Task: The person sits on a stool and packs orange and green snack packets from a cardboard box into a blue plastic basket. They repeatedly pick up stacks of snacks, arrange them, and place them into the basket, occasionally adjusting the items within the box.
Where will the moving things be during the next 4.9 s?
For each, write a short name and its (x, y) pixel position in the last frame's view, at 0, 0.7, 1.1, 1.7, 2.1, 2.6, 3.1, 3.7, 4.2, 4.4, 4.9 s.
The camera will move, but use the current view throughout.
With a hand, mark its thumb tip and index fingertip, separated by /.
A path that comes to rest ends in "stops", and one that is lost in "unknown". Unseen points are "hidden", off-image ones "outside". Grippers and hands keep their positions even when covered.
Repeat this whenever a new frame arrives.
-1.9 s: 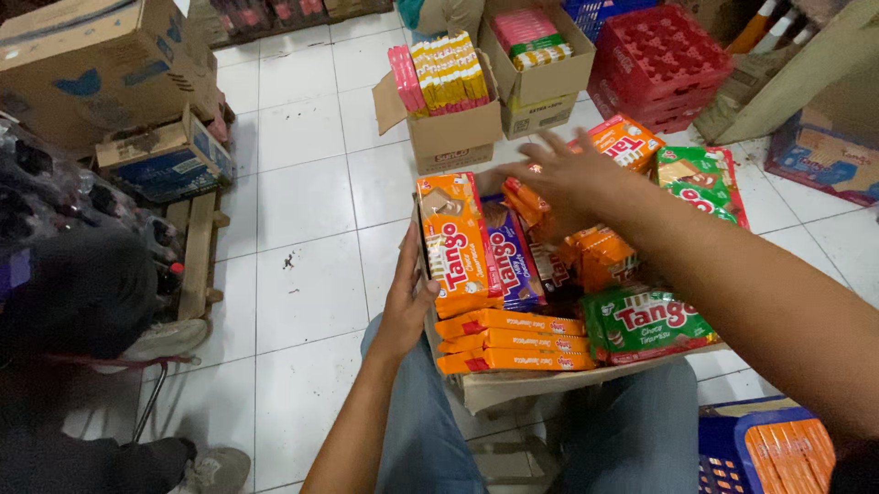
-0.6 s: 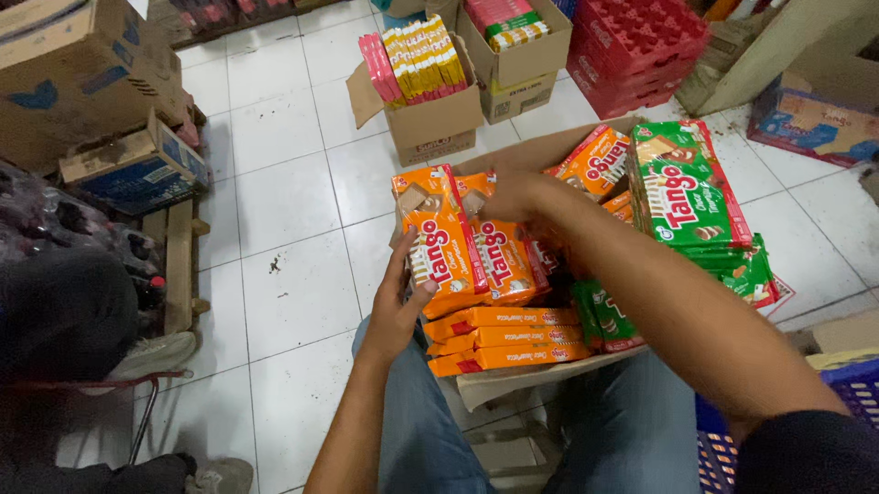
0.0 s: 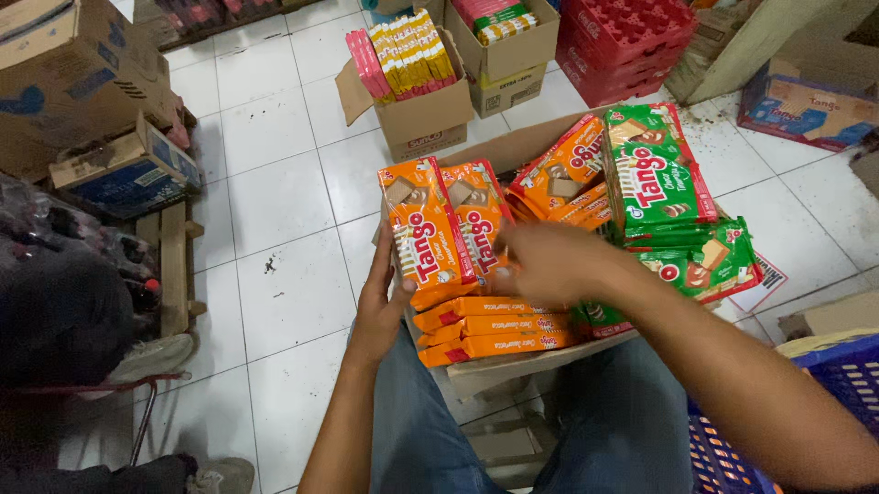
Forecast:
orange Tango wafer stack: (494, 331) (512, 207) (496, 214) (488, 204) stops
green Tango wafer stack: (657, 172) (657, 172) (657, 172) (657, 172) (672, 169) (670, 237) (470, 327) (490, 331) (510, 318) stops
green Tango wafer stack: (673, 279) (673, 279) (673, 279) (673, 279) (673, 279) (673, 279) (664, 273) (667, 256) (747, 178) (755, 181) (457, 280)
orange Tango wafer stack: (584, 210) (584, 210) (584, 210) (584, 210) (584, 210) (584, 210) (584, 210) (584, 210) (584, 210) (584, 210) (649, 207)
left hand: (422, 279)/(390, 226) (436, 287)/(408, 238) (469, 344)/(416, 248) (453, 311)/(419, 246) (520, 326)/(463, 273) (537, 372)/(495, 301) (444, 383)/(396, 320) (487, 376)/(466, 312) (510, 354)/(488, 284) (537, 363)/(501, 285) (421, 335)/(407, 293)
right hand: (493, 293)/(496, 256) (520, 159)/(521, 196) (452, 215)/(491, 170) (523, 222)/(542, 159) (633, 250)/(682, 186) (774, 266)/(746, 213) (611, 310)/(591, 232) (671, 283)/(657, 229) (756, 226)/(786, 173) (771, 178)/(772, 163) (626, 267)/(601, 197)

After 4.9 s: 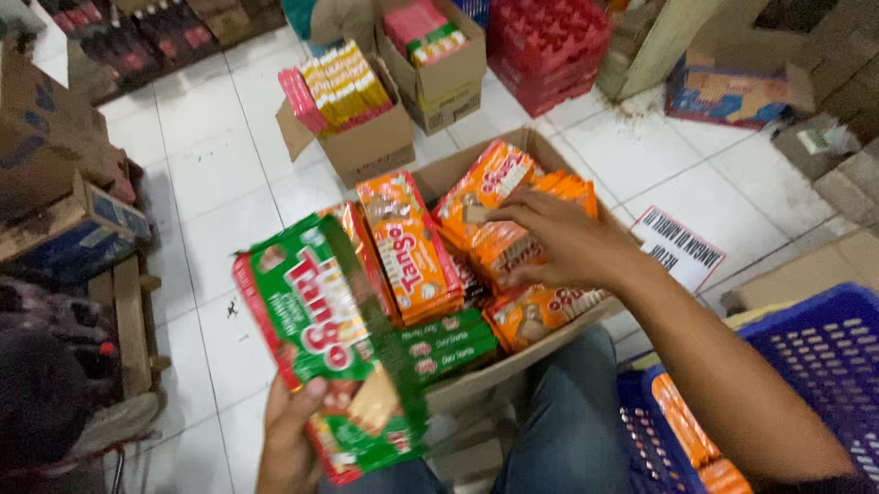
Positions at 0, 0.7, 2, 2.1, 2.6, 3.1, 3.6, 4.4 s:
green Tango wafer stack: (334, 343) (334, 300) (336, 289) (332, 294) (322, 277) (319, 290) (292, 318) (285, 316)
orange Tango wafer stack: (529, 236) (541, 229) (452, 205) (448, 210) (446, 196) stops
orange Tango wafer stack: (543, 310) (543, 310) (543, 310) (543, 310) (543, 310) (546, 295) (571, 274) (523, 178)
left hand: (328, 387)/(322, 344) (318, 342)/(322, 316) (307, 334)/(316, 317) (305, 338)/(312, 324) (308, 326)/(316, 299) (304, 340)/(313, 310) (269, 369)/(277, 335) (252, 368)/(264, 336)
right hand: (516, 294)/(487, 232) (586, 253)/(535, 215) (437, 199)/(462, 158) (442, 209)/(456, 162) (448, 302)/(384, 268) (484, 283)/(451, 237) (576, 283)/(542, 238) (483, 208)/(482, 189)

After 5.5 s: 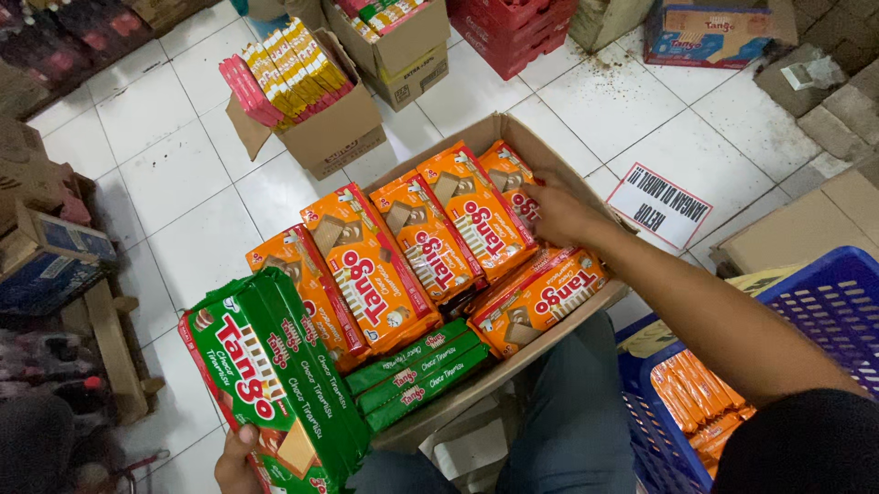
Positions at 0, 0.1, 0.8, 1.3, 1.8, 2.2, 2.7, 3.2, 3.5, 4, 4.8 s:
orange Tango wafer stack: (538, 302) (538, 302) (538, 305) (551, 257) (448, 207) (462, 204) (462, 204) (460, 187) (468, 175) (496, 210) (534, 168)
left hand: (247, 428)/(255, 392) (249, 426)/(254, 390) (255, 424)/(263, 378) (252, 423)/(255, 383) (245, 428)/(249, 398) (256, 425)/(264, 385) (262, 425)/(274, 385) (265, 425)/(275, 389) (263, 423)/(275, 384) (263, 423)/(271, 385) (263, 427)/(278, 382)
right hand: (534, 232)/(518, 197) (542, 237)/(514, 197) (538, 252)/(542, 250) (586, 265)/(553, 218) (437, 147)/(453, 144) (572, 245)/(581, 258) (587, 278)/(546, 267) (403, 245)/(484, 173) (448, 241)/(491, 156) (505, 221)/(510, 201) (507, 205)/(560, 155)

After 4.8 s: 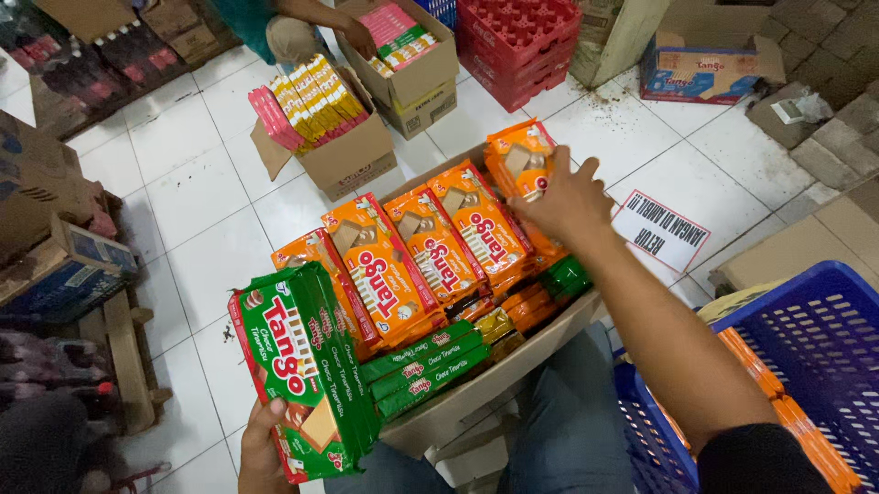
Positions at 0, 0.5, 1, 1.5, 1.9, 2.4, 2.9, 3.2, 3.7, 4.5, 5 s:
green Tango wafer stack: (423, 370) (423, 370) (423, 370) (423, 370) (414, 381) (421, 390) (463, 351) (442, 369) (442, 371) (483, 348) (504, 331)
green Tango wafer stack: (302, 370) (302, 368) (304, 371) (228, 382) (276, 380) (291, 388) (280, 425) (272, 444) (276, 440) (258, 464) (342, 431)
left hand: (282, 402)/(296, 367) (284, 403)/(296, 367) (283, 413)/(295, 366) (197, 421)/(222, 372) (248, 412)/(274, 380) (264, 422)/(290, 391) (262, 464)/(279, 423) (253, 485)/(268, 441) (258, 478)/(274, 432) outside/(257, 456) (360, 457)/(348, 411)
right hand: (508, 207)/(555, 164) (512, 203)/(523, 182) (481, 235)/(478, 215) (407, 308)/(414, 266) (423, 398)/(411, 346) (440, 429)/(429, 356) (465, 403)/(425, 343) (426, 420)/(395, 384) (413, 426)/(392, 402) (454, 400)/(429, 352) (512, 340)/(500, 325)

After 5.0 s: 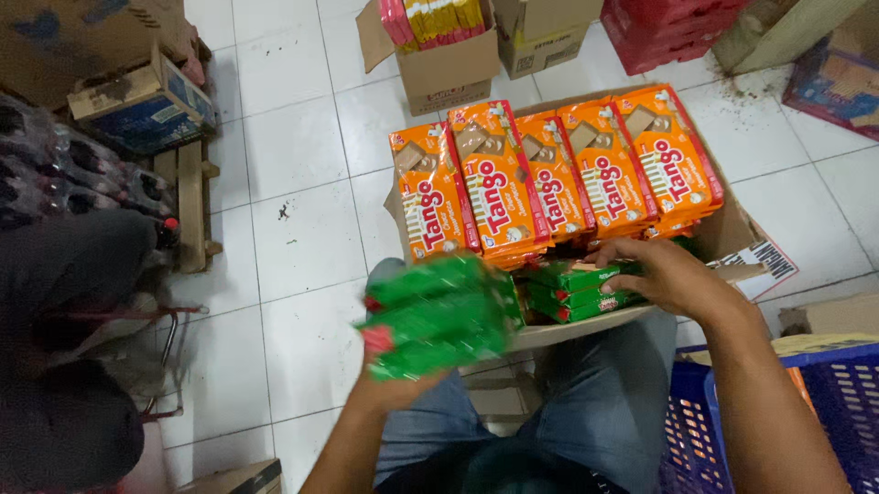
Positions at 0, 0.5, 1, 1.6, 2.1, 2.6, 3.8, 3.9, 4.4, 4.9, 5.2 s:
green Tango wafer stack: (584, 288) (681, 233) (602, 251) (569, 265) (534, 278) (544, 295) (526, 282) (528, 281) (546, 297) (544, 298) (539, 291)
green Tango wafer stack: (437, 318) (510, 314) (469, 290) (461, 295) (455, 291) (467, 294) (454, 289) (454, 288) (466, 295) (465, 288) (460, 290)
left hand: (450, 347)/(446, 302) (483, 351)/(473, 294) (487, 331)/(434, 263) (480, 332)/(432, 269) (479, 329)/(431, 259) (418, 278)/(408, 207) (415, 257)/(405, 210) (411, 259)/(407, 211) (465, 345)/(420, 263) (458, 303)/(430, 250) (415, 272)/(417, 232)
right hand: (608, 295)/(598, 277) (711, 247)/(728, 237) (600, 280)/(661, 268) (590, 303)/(606, 237) (530, 313)/(548, 251) (611, 236)/(567, 188) (579, 211)/(546, 211) (591, 210)/(547, 211) (545, 339)/(566, 251) (564, 332)/(560, 260) (592, 245)/(582, 212)

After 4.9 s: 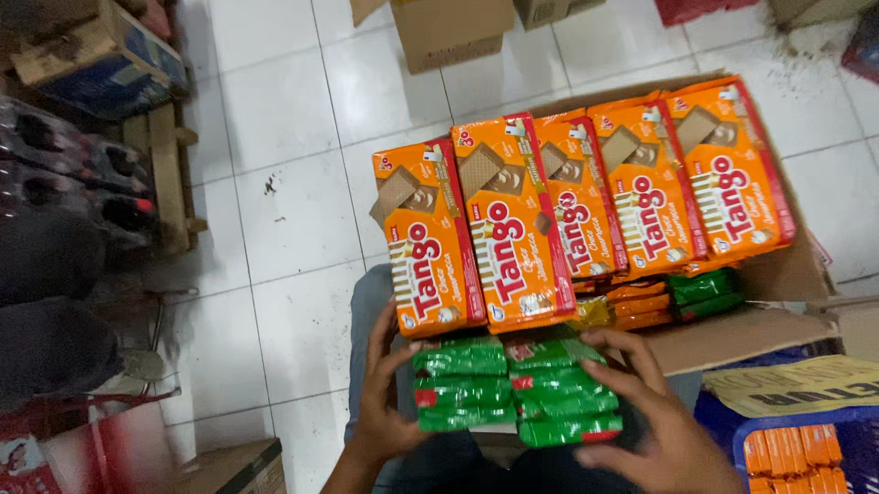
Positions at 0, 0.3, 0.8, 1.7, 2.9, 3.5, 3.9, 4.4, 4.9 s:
orange Tango wafer stack: (512, 222) (512, 222) (510, 208) (512, 200) (713, 240) (665, 411) (691, 424) (730, 445) (730, 445)
orange Tango wafer stack: (429, 237) (429, 237) (429, 237) (429, 237) (425, 236) (403, 220) (425, 208) (794, 291) (722, 298)
left hand: (453, 419)/(418, 351) (397, 390)/(402, 317) (430, 323)/(410, 271) (409, 315)/(399, 273) (418, 352)/(409, 307) (396, 323)/(367, 272) (404, 326)/(363, 247) outside/(867, 338) outside/(731, 351)
right hand: (587, 466)/(587, 369) (627, 333)/(616, 286) (575, 297)/(531, 245) (579, 290)/(551, 237) (805, 339)/(814, 261) (680, 426)/(649, 355) (692, 407)/(656, 349) outside (764, 406)/(816, 345)

